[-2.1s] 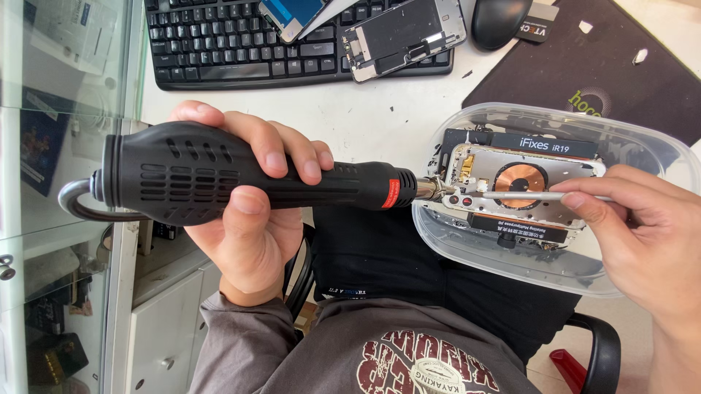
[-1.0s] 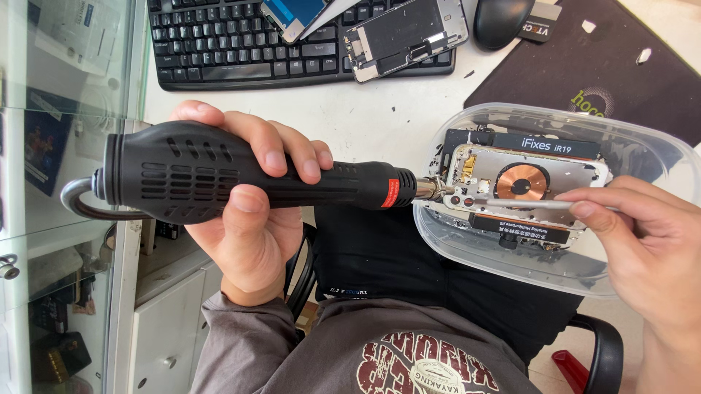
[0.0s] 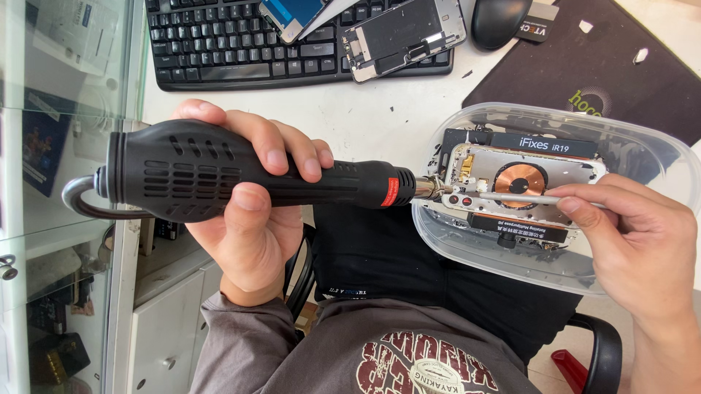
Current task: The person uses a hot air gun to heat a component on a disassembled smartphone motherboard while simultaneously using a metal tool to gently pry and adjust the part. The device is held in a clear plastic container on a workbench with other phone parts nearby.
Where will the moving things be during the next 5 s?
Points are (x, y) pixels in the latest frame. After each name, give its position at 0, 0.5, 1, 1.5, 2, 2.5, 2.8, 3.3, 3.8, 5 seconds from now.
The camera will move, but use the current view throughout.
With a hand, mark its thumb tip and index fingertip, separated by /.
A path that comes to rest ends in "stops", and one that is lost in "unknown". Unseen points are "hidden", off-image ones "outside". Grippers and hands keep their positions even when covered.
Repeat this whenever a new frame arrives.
thin silver metal pry tool: (531, 199) (532, 198) (531, 197) (529, 200) (528, 201) (527, 196) (527, 193) (523, 198) (522, 188) (518, 191)
left hand: (253, 188)/(219, 123) (253, 190)/(219, 121) (253, 190)/(219, 121) (252, 189)/(219, 121) (251, 188)/(218, 123) (250, 187)/(217, 122) (249, 189)/(218, 124) (252, 188)/(218, 122) (248, 188)/(214, 122) (263, 186)/(233, 116)
right hand: (562, 203)/(559, 190) (565, 203)/(562, 190) (563, 204)/(560, 191) (561, 204)/(560, 191) (560, 205)/(557, 191) (562, 203)/(559, 190) (560, 200)/(558, 187) (556, 202)/(552, 188) (556, 190)/(551, 175) (546, 198)/(547, 182)

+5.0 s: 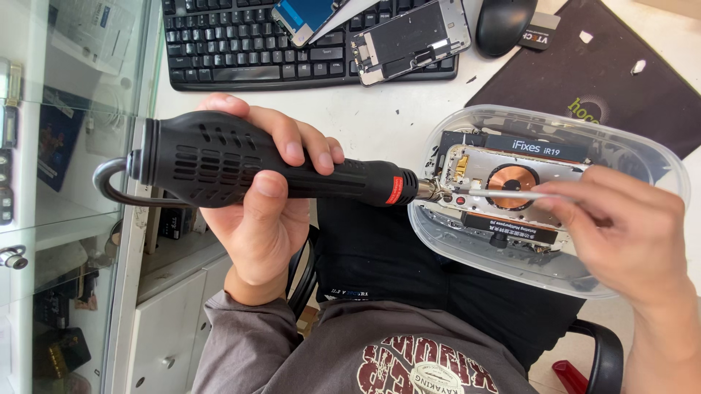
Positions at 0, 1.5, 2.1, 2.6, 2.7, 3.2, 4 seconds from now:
black hot air gun: (279, 171) (268, 169) (261, 168) (263, 168) (264, 168) stops
thin silver metal pry tool: (518, 194) (525, 199) (517, 188) (542, 198) (538, 209) (536, 196) (534, 193)
left hand: (270, 179)/(242, 113) (258, 173)/(228, 113) (252, 173)/(223, 114) (253, 173)/(225, 113) (253, 172)/(225, 112) (257, 172)/(229, 113) (261, 172)/(229, 111)
right hand: (547, 201)/(547, 185) (549, 198)/(547, 183) (545, 196)/(545, 179) (566, 207)/(566, 186) (564, 217)/(566, 197) (562, 207)/(563, 189) (564, 206)/(567, 187)

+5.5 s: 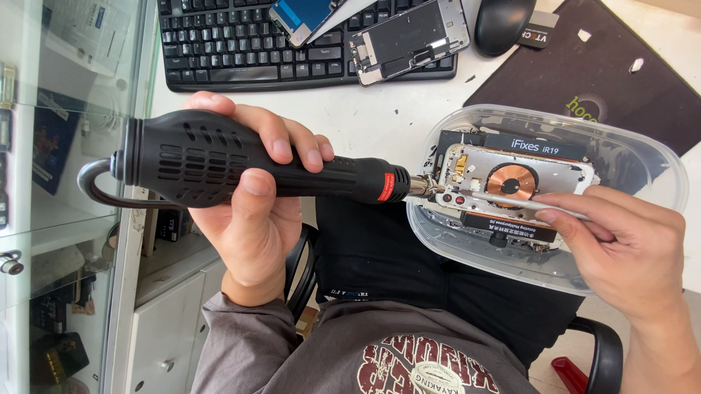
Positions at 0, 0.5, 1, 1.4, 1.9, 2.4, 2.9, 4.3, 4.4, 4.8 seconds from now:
left hand: (257, 173)/(229, 112) (260, 173)/(231, 113) (263, 173)/(234, 113) (273, 172)/(242, 110) (265, 171)/(237, 112) stops

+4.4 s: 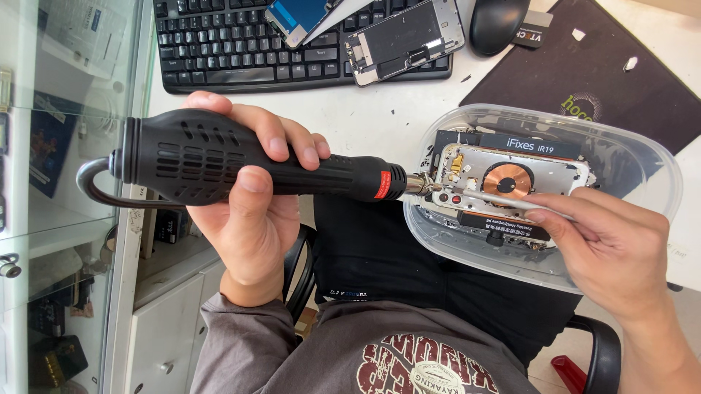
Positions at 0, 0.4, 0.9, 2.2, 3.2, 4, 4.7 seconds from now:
black hot air gun: (266, 167) (266, 167) (265, 168) (251, 162) stops
thin silver metal pry tool: (510, 201) (515, 207) (512, 203) (513, 204) (511, 203) (518, 195) (548, 191)
left hand: (257, 172)/(229, 113) (256, 173)/(228, 114) (255, 173)/(227, 114) (226, 164)/(199, 110) stops
right hand: (535, 212)/(536, 195) (540, 217)/(543, 200) (539, 213)/(540, 197) (538, 213)/(540, 196) (534, 216)/(537, 198) (539, 205)/(540, 187) (579, 205)/(589, 184)

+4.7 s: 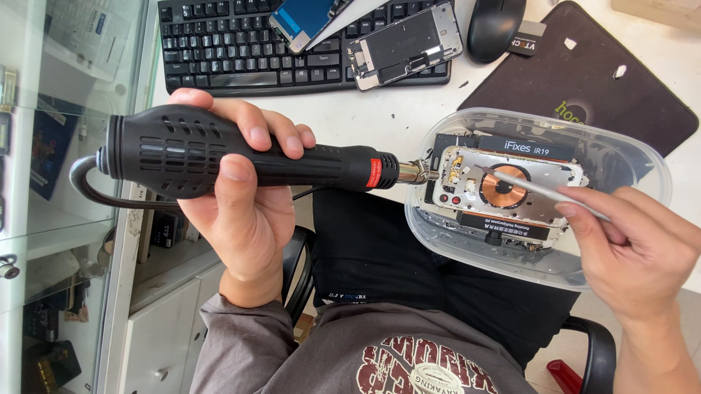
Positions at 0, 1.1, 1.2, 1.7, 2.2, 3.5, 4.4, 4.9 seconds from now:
thin silver metal pry tool: (540, 190) (550, 180) (530, 170) (607, 187) (469, 168) outside (673, 227) (550, 213)
right hand: (570, 203)/(579, 183) (581, 184)/(580, 181) (557, 168)/(559, 167) (538, 172)/(532, 157) (473, 174)/(460, 153) outside (645, 183)/(640, 172) (574, 224)/(575, 214)

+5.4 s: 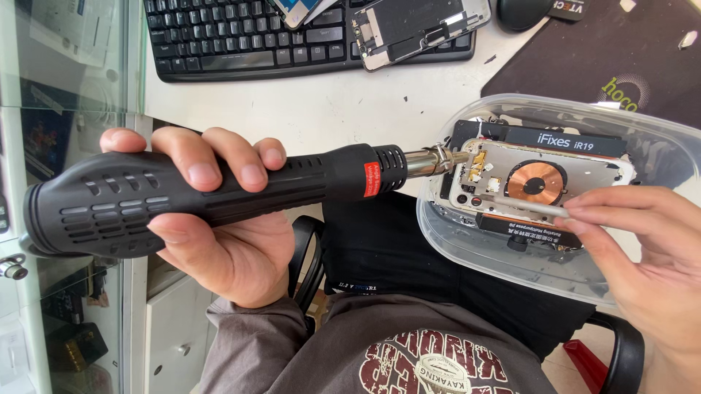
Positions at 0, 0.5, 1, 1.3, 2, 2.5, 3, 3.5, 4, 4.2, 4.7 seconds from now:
thin silver metal pry tool: (548, 209) (548, 192) (542, 181) (545, 181) (537, 182) stops
right hand: (580, 224)/(582, 217) (574, 204)/(569, 189) (566, 188)/(558, 177) (559, 187)/(553, 174) (581, 183)/(557, 169) (577, 196)/(558, 179) (576, 193)/(557, 176) (585, 188)/(557, 175) (588, 181)/(557, 168) (588, 182)/(557, 168) (573, 187)/(559, 172)

